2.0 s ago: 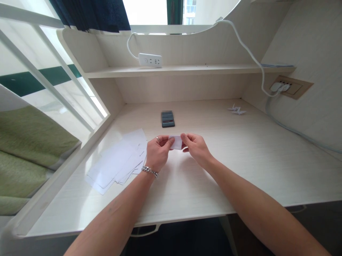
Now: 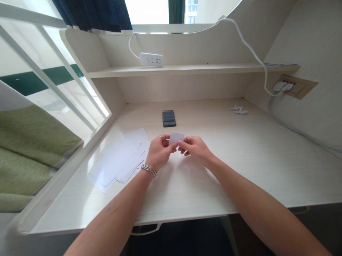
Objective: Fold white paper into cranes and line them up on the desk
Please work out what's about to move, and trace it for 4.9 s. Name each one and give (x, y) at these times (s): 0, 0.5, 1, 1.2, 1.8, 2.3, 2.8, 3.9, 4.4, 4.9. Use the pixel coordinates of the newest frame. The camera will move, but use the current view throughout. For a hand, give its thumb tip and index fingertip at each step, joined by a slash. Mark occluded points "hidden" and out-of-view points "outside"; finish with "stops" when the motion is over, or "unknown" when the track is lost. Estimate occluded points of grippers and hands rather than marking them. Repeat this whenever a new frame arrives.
small folded white paper: (177, 139) (178, 140) (177, 142) (175, 145) (178, 138) (178, 137) (178, 142) (177, 143) (178, 140) (178, 147)
left hand: (180, 144)/(175, 139) (176, 140)/(173, 135) (177, 140)/(174, 137) (180, 144)/(176, 143) (180, 144)/(176, 140) (170, 136)/(165, 133) (181, 147)/(178, 143) (175, 137)/(173, 141) (181, 144)/(177, 144) (178, 143)/(175, 143)
right hand: (177, 142)/(180, 148) (180, 137)/(183, 144) (178, 140)/(183, 147) (178, 139)/(180, 145) (177, 143)/(180, 144) (178, 144)/(179, 142) (182, 136)/(185, 140) (181, 135)/(183, 139) (178, 142)/(180, 146) (178, 144)/(178, 145)

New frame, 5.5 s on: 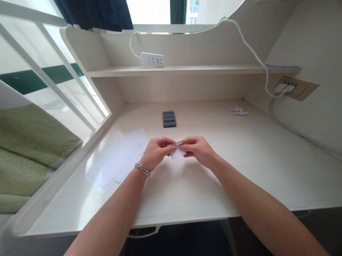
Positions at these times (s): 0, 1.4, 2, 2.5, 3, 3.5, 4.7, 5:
left hand: (178, 147)/(177, 146) (177, 150)/(177, 148) (174, 148)/(178, 147) (179, 147)/(179, 148) (177, 144)/(176, 145) (179, 147)/(178, 147) (176, 142)/(173, 139) (173, 139)/(172, 137)

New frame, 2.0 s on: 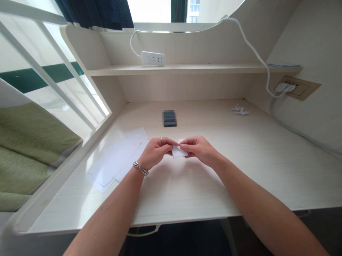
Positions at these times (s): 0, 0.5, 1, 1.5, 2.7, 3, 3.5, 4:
left hand: (174, 147)/(178, 146) (179, 147)/(179, 147) (178, 143)/(176, 145) (179, 146)/(178, 146) (176, 142)/(173, 138) (173, 138)/(172, 136) (177, 142)/(174, 137) (177, 142)/(174, 137)

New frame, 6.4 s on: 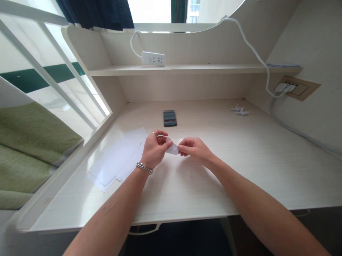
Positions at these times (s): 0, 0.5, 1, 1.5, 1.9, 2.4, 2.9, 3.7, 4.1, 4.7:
small folded white paper: (172, 148) (175, 148) (178, 153) (162, 142) (179, 148) (189, 145) (177, 144) (177, 145) (177, 146) (178, 147)
left hand: (175, 141)/(167, 136) (177, 141)/(170, 137) (180, 144)/(171, 138) (163, 133)/(152, 131) (176, 143)/(174, 141) (173, 148)/(173, 150) (178, 139)/(175, 142) (181, 146)/(178, 145) (181, 146)/(180, 143) (181, 146)/(180, 147)
right hand: (178, 148)/(178, 150) (180, 146)/(180, 150) (179, 147)/(181, 150) (181, 147)/(182, 150) (181, 142)/(181, 146) (188, 137)/(190, 141) (181, 142)/(181, 146) (181, 144)/(183, 143) (182, 146)/(183, 144) (184, 144)/(182, 142)

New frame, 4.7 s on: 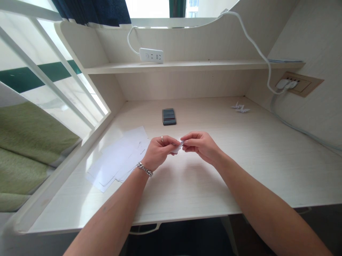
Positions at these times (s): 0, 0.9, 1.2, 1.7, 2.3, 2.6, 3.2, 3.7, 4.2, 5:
left hand: (181, 145)/(180, 146) (180, 145)/(180, 147) (180, 145)/(180, 147) (182, 147)/(179, 146) (175, 141)/(176, 139) (179, 144)/(176, 139) (174, 143)/(175, 137) (178, 142)/(173, 137) stops

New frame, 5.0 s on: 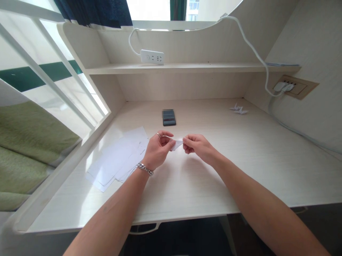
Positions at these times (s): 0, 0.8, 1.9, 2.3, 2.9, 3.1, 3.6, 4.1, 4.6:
small folded white paper: (177, 144) (177, 148) (177, 147) (177, 148) (176, 147) (177, 151) (185, 146) (178, 147) (176, 150)
left hand: (178, 142)/(173, 137) (178, 144)/(176, 140) (178, 143)/(176, 147) (177, 146)/(177, 148) (174, 143)/(173, 146) (179, 148)/(179, 151) (171, 149)/(173, 153) (179, 145)/(178, 149) (175, 147)/(175, 150)
right hand: (182, 138)/(185, 147) (180, 145)/(182, 149) (181, 145)/(180, 149) (182, 146)/(181, 149) (185, 146)/(183, 148) (182, 148)/(181, 152) (191, 142)/(191, 146) (183, 146)/(182, 151) (187, 149)/(185, 153)

